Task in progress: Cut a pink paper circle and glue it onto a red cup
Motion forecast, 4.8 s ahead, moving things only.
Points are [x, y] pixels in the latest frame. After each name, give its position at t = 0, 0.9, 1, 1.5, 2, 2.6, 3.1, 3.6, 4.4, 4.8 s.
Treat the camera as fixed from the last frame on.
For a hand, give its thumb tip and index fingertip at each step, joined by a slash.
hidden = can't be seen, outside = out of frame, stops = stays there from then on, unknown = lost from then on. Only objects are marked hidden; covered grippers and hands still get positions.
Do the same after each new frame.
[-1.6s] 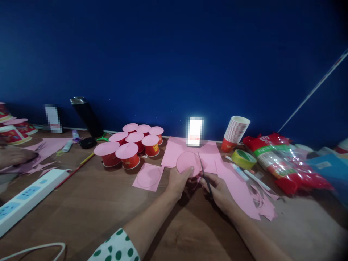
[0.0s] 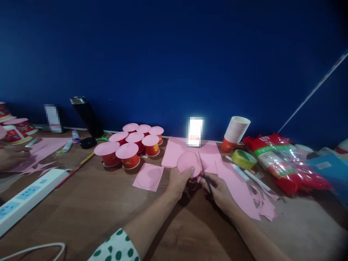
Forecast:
right hand: [200, 180]/[197, 174] [200, 180]/[198, 175] [200, 180]/[198, 175] [200, 179]/[198, 175] [203, 177]/[200, 174] stops

